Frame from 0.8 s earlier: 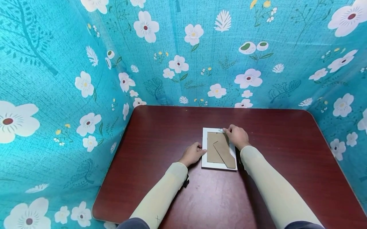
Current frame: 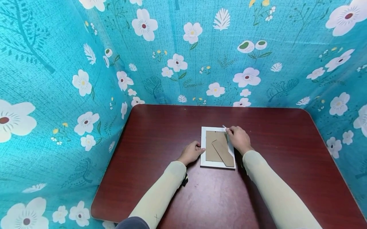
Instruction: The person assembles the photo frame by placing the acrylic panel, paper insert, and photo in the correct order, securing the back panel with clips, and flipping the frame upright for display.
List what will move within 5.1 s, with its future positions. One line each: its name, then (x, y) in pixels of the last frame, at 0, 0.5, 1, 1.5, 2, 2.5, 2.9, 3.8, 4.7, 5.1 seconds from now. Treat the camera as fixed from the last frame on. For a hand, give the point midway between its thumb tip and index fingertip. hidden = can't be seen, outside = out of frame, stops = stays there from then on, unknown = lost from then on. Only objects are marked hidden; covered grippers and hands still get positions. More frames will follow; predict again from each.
yellow-handled screwdriver: (231, 131) (233, 134) (235, 140) (236, 146) stops
right hand: (231, 131) (234, 133) (236, 138) (238, 146) stops

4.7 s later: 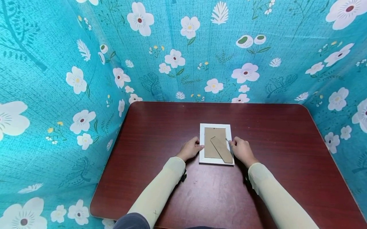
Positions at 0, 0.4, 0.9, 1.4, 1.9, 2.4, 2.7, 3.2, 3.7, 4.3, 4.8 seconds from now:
yellow-handled screwdriver: (234, 143) (234, 143) (234, 143) (234, 143) (234, 143) (235, 143) (235, 141) (235, 140) (231, 143) (228, 149) (226, 152)
right hand: (235, 144) (235, 144) (235, 144) (235, 144) (236, 144) (237, 143) (238, 141) (236, 140) (232, 143) (229, 148) (227, 151)

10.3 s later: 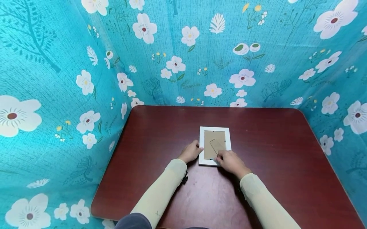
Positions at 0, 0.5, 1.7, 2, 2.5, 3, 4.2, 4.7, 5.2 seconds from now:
yellow-handled screwdriver: (218, 158) (219, 158) (217, 150) (215, 145) (213, 143) (212, 142) stops
right hand: (221, 160) (222, 159) (219, 152) (218, 147) (214, 145) (213, 144) (213, 141) stops

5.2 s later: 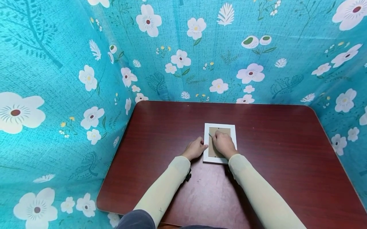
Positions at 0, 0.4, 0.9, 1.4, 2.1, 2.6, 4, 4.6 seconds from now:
yellow-handled screwdriver: (216, 139) (216, 139) (216, 139) (217, 139) (217, 137) (219, 138) (240, 133) (251, 133)
right hand: (218, 138) (218, 138) (218, 138) (219, 138) (221, 137) (222, 139) (243, 135) (253, 133)

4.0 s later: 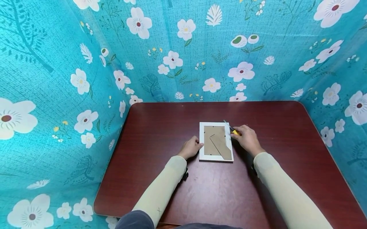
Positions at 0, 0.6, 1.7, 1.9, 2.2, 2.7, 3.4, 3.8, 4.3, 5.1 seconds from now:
yellow-handled screwdriver: (233, 130) (244, 129) (252, 128) (252, 128) (253, 128) (253, 128) (254, 128) (254, 128) (256, 130) (256, 130)
right hand: (236, 132) (246, 130) (255, 129) (256, 128) (256, 128) (257, 128) (259, 129) (261, 130) (264, 133) (240, 142)

